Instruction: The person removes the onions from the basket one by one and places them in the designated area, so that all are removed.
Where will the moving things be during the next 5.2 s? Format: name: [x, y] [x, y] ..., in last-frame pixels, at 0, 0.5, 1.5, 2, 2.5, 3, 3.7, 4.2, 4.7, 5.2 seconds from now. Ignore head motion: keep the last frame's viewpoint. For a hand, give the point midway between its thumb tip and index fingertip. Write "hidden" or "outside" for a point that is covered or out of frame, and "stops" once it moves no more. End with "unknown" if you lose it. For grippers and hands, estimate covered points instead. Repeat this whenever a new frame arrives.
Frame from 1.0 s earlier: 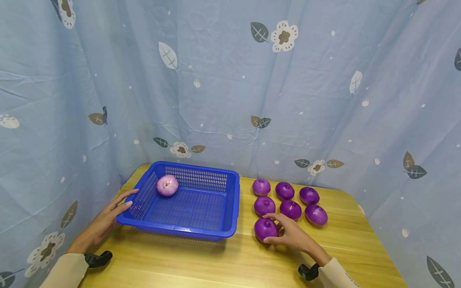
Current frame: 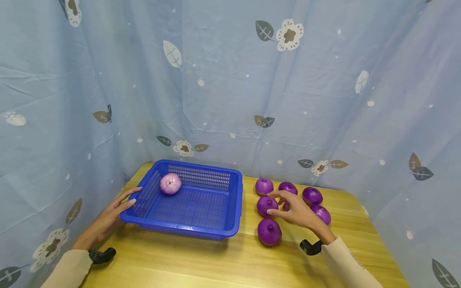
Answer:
purple onion with a pale underside: [171, 184] [171, 184] [171, 184] [171, 184] [169, 185] [167, 189] [166, 195] [164, 196] [164, 196] [169, 192]
right hand: [266, 205] [239, 188] [186, 182] [175, 181] [168, 181] [164, 182] [171, 199] [162, 196] [161, 195] [165, 192]

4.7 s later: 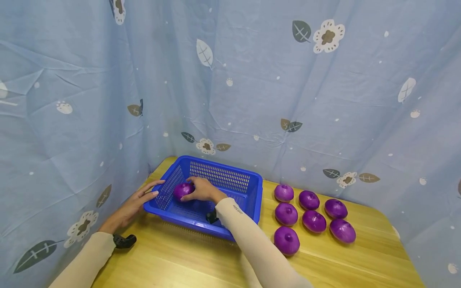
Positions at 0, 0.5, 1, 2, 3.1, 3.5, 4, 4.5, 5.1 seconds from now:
purple onion with a pale underside: [184, 192] [189, 188] [201, 180] [236, 179] [267, 190] [283, 194] [295, 200] [306, 212] [315, 229]
right hand: [181, 191] [185, 187] [198, 179] [232, 177] [265, 188] [281, 193] [294, 200] [306, 212] [315, 228]

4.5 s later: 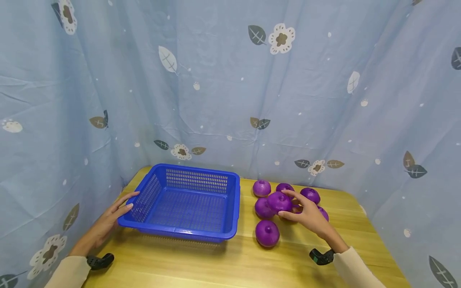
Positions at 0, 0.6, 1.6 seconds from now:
purple onion with a pale underside: [279, 203] [289, 218] [296, 235]
right hand: [280, 203] [290, 217] [296, 233]

